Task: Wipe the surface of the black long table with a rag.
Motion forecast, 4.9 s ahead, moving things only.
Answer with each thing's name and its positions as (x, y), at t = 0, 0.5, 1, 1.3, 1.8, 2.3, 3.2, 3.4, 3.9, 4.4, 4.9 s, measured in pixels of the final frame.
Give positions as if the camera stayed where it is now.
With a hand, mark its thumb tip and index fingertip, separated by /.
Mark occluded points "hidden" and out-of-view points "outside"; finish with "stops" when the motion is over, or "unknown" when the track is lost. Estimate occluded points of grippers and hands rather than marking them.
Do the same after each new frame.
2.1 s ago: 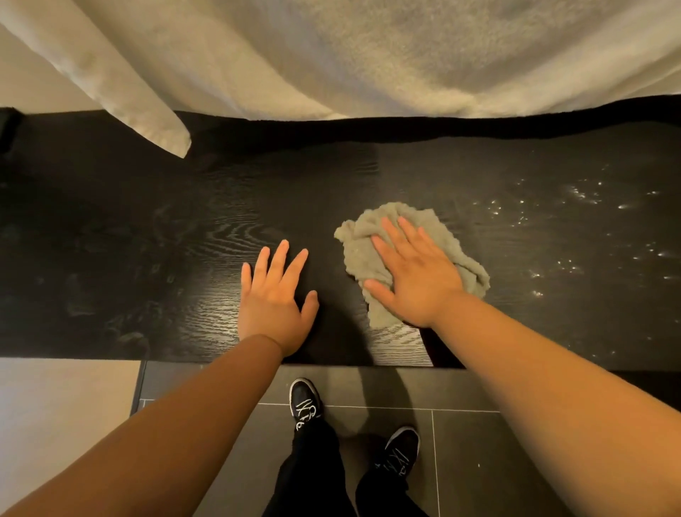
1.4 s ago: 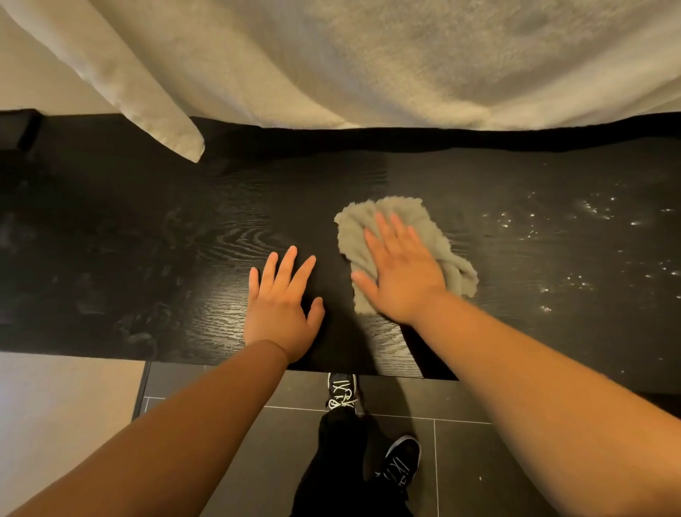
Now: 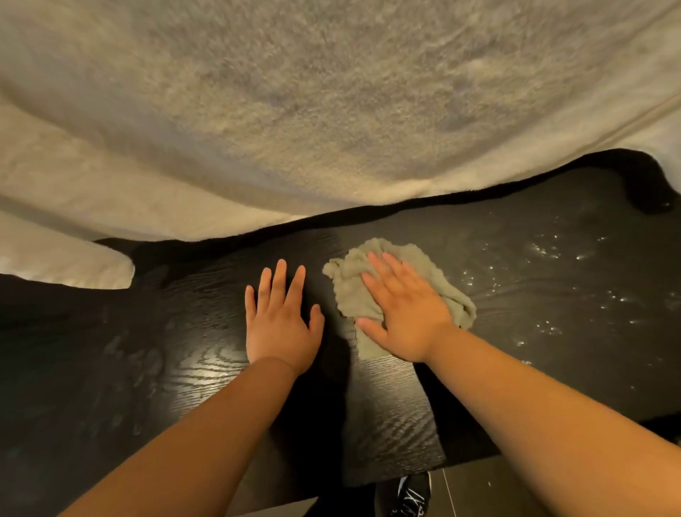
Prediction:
gray-green cleaning rag: (396, 295) (410, 283) (386, 297) (375, 248) (370, 236) (402, 232) (435, 230) (408, 252) (420, 263) (452, 288) (488, 331)
right hand: (360, 316)/(368, 270) (368, 300)/(385, 258) (352, 329)/(352, 287) (330, 265)/(338, 225) (328, 245)/(332, 213) (357, 233)/(380, 214) (393, 234)/(407, 206) (369, 266)/(374, 230) (380, 281)/(388, 241) (406, 304)/(420, 263) (440, 341)/(453, 298)

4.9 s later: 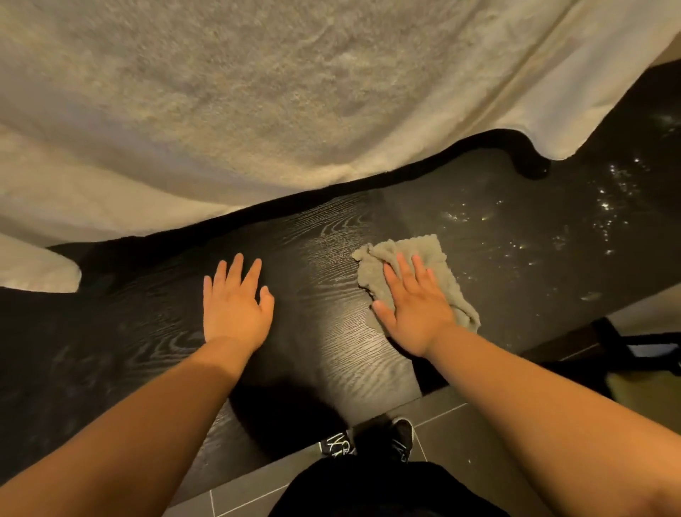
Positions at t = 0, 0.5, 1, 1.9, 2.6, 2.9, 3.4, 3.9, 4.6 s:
gray-green cleaning rag: (415, 286) (480, 304) (512, 315) (465, 331) (509, 290) (466, 314) (449, 315) (456, 304) (461, 278)
left hand: (263, 287)/(253, 260) (359, 334)/(336, 295) (389, 343)/(362, 307) stops
right hand: (375, 299)/(385, 265) (448, 308)/(457, 275) (485, 321)/(482, 287) (449, 351)/(433, 318) (485, 297)/(476, 268) (434, 336)/(421, 301) (421, 341)/(409, 305) (426, 321)/(413, 289) (438, 292)/(425, 263)

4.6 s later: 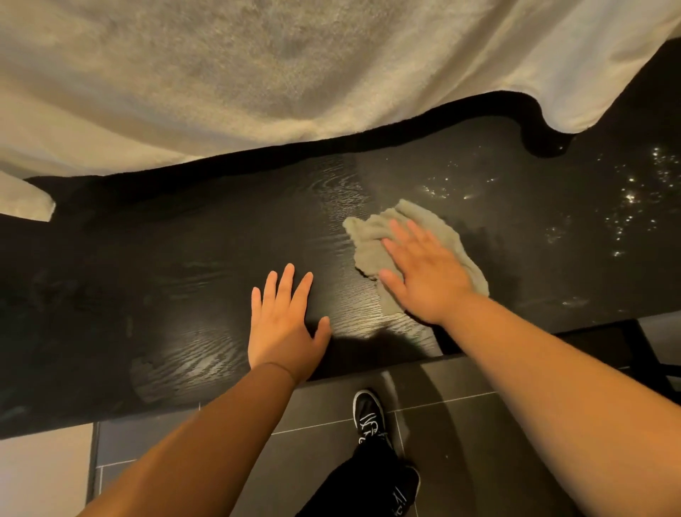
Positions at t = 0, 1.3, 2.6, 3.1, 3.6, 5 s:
gray-green cleaning rag: (415, 258) (455, 243) (401, 239) (404, 236) (411, 218) (403, 161)
left hand: (325, 315)/(305, 272) (328, 251)/(316, 221) (339, 241)/(324, 208) (339, 240)/(324, 208) (340, 242)/(324, 209) (339, 191)/(320, 161)
right hand: (381, 269)/(384, 238) (414, 250)/(431, 213) (369, 248)/(366, 230) (374, 250)/(371, 225) (381, 232)/(377, 207) (360, 155)/(364, 142)

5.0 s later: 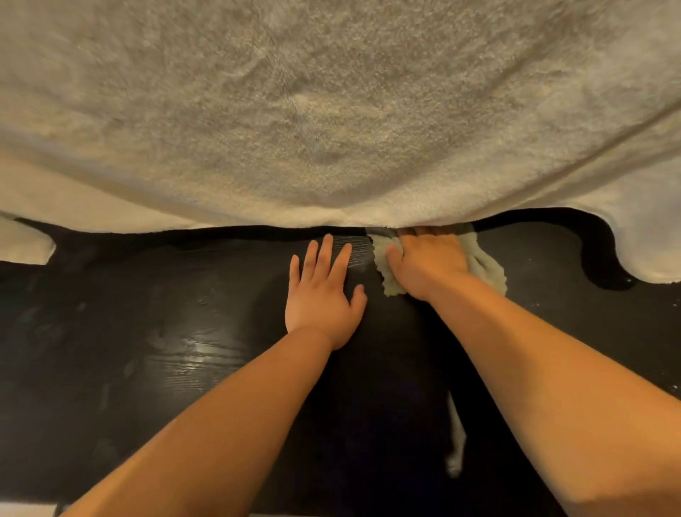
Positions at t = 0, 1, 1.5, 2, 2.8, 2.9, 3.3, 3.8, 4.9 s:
gray-green cleaning rag: (436, 259) (462, 258) (502, 267) (531, 294) (493, 380) (515, 368) (508, 418) (518, 379) (520, 285)
left hand: (358, 283)/(343, 242) (360, 283)/(344, 242) (358, 284)/(346, 243) (358, 284)/(344, 245) (352, 284)/(340, 247) (354, 284)/(342, 249) (351, 288)/(341, 254) (426, 299)/(416, 262) (444, 289)/(427, 247)
right hand: (389, 245)/(397, 224) (417, 241)/(438, 233) (465, 260)/(489, 231) (490, 286)/(516, 256) (455, 387)/(461, 343) (485, 367)/(494, 326) (463, 428)/(474, 379) (473, 375)/(483, 333) (483, 291)/(479, 251)

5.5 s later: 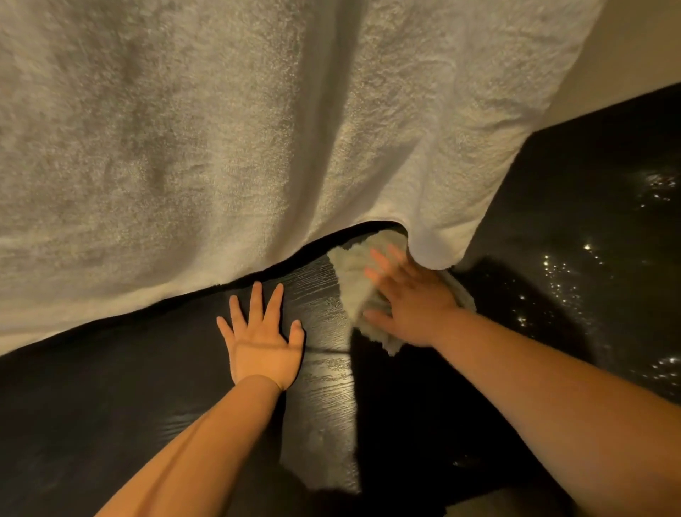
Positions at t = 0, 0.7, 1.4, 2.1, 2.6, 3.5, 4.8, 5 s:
gray-green cleaning rag: (396, 290) (362, 265) (381, 305) (465, 307) (491, 361) (433, 457) (559, 426) (469, 444)
left hand: (296, 320)/(276, 285) (295, 321)/(276, 285) (295, 321)/(274, 286) (296, 320)/(277, 286) (296, 321)/(277, 286) (311, 346)/(294, 310) (371, 403)/(363, 354) (369, 402)/(361, 355)
right hand: (366, 306)/(368, 260) (323, 263)/(338, 245) (351, 332)/(345, 291) (418, 311)/(440, 274) (442, 365)/(468, 317) (395, 476)/(409, 413) (532, 422)/(550, 382) (441, 465)/(444, 412)

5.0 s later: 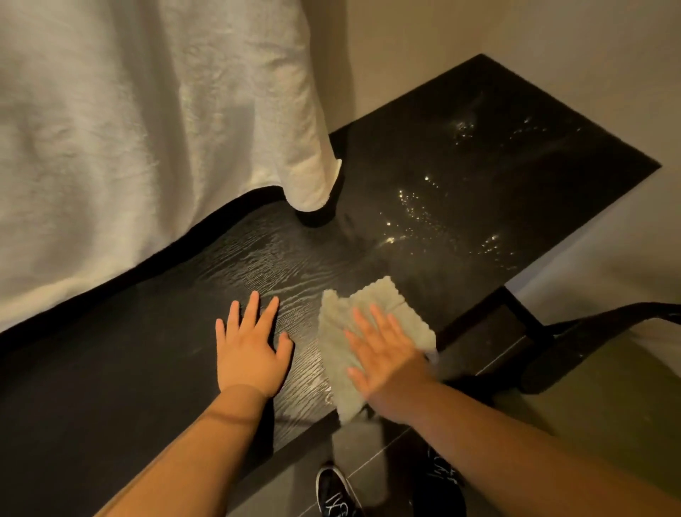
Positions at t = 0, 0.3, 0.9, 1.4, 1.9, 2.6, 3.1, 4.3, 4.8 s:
gray-green cleaning rag: (372, 341) (428, 298) (441, 275) (423, 258) (413, 266) (421, 294) (425, 287) (388, 249) (418, 251)
left hand: (284, 331)/(273, 300) (334, 298)/(311, 272) (337, 296)/(312, 270) (339, 294)/(313, 267) (328, 294)/(298, 270) stops
right hand: (352, 362)/(352, 326) (404, 312)/(400, 275) (410, 288)/(401, 252) (396, 278)/(385, 245) (384, 288)/(374, 255) (402, 319)/(386, 286) (402, 317)/(389, 282) (361, 263)/(354, 229) (394, 269)/(386, 238)

